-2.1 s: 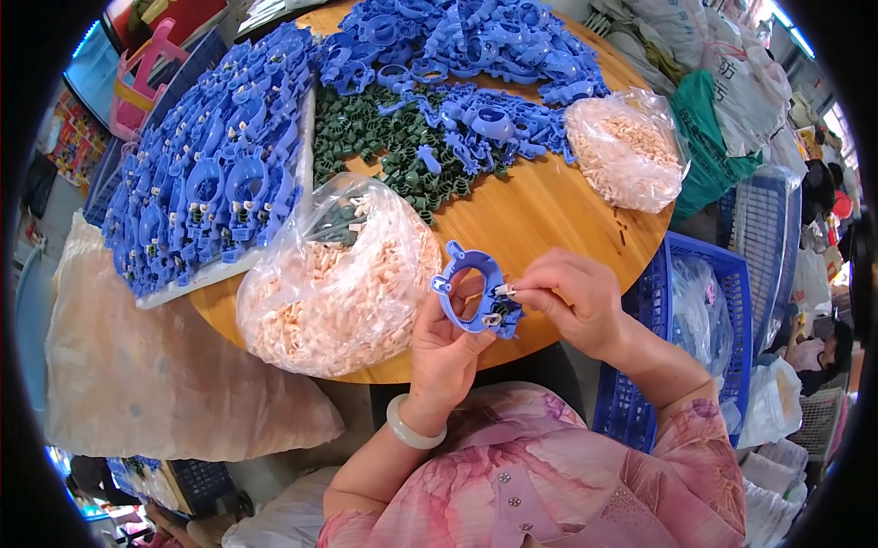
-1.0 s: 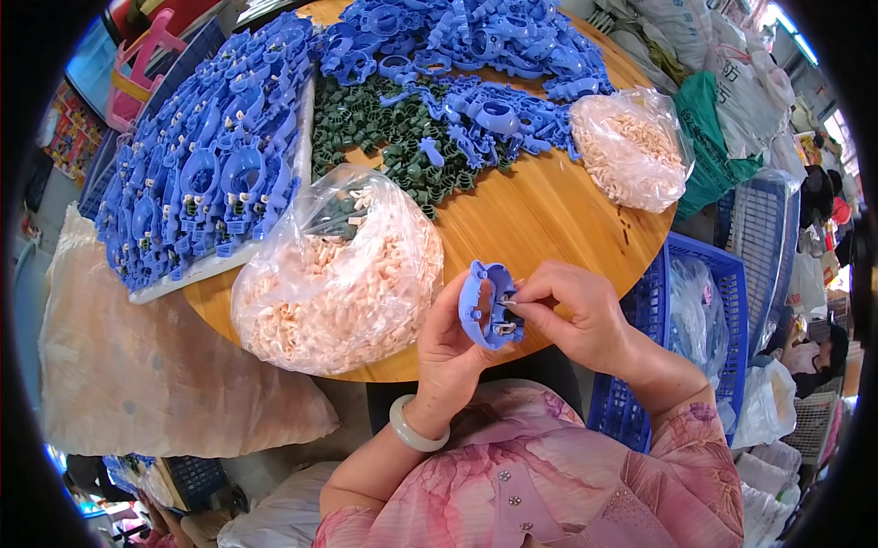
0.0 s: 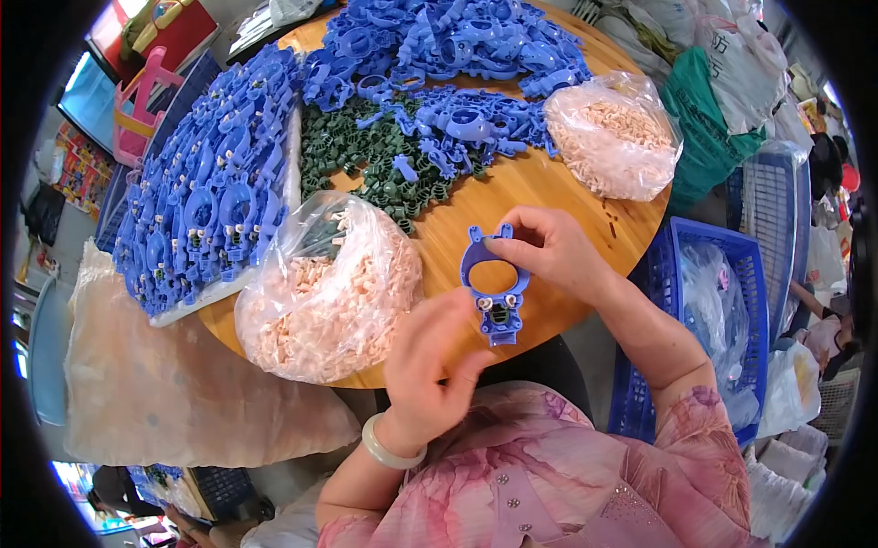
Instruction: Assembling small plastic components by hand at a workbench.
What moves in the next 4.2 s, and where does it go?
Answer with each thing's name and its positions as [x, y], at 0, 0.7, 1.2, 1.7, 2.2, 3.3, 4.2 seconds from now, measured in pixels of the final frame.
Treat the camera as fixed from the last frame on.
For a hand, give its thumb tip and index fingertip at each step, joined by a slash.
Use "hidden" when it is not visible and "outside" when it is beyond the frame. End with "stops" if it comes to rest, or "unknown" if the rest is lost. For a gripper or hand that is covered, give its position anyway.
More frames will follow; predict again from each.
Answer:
blue ring-shaped plastic toy housing: [494, 285] [515, 271] [491, 275] [492, 283] [496, 287] stops
small blue plastic toy arm: hidden hidden hidden hidden hidden [512, 232] [497, 271]
left hand: [486, 349]/[474, 299] [514, 328]/[532, 291] [463, 287]/[460, 253] [452, 284]/[458, 259] [453, 284]/[458, 260] [454, 281]/[462, 257] [459, 278]/[466, 257]
right hand: [492, 249]/[500, 247] [519, 251]/[508, 251] [512, 264]/[517, 268] [505, 279]/[523, 282] [463, 172]/[459, 151] [526, 242]/[513, 225] [523, 278]/[499, 261]

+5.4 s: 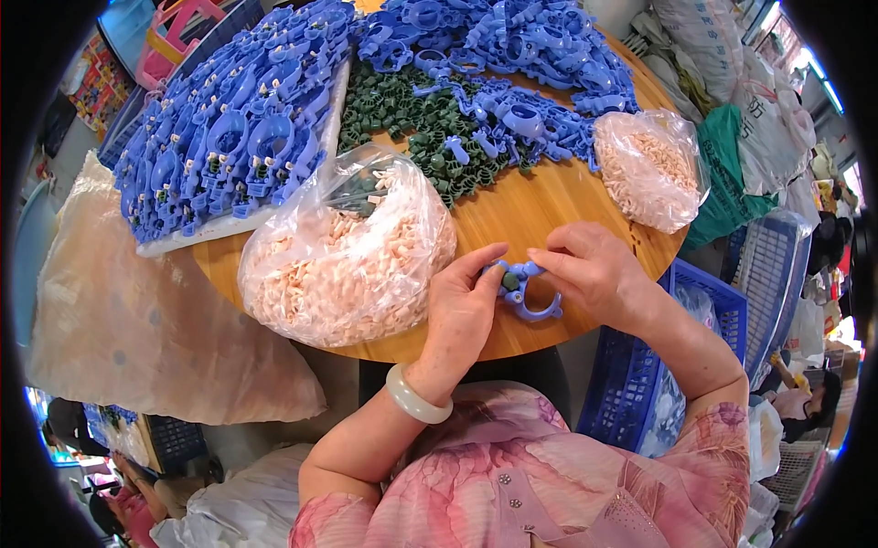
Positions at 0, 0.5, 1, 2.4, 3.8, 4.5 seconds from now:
blue ring-shaped plastic toy housing: [524, 290] [526, 290] [530, 291] [525, 278] [519, 271] [524, 271]
small blue plastic toy arm: hidden hidden hidden [548, 234] [528, 293] [530, 291]
right hand: [550, 275]/[536, 257] [549, 277]/[539, 257] [543, 250]/[540, 239] [563, 249]/[557, 228] [534, 308]/[532, 281] [531, 307]/[533, 281]

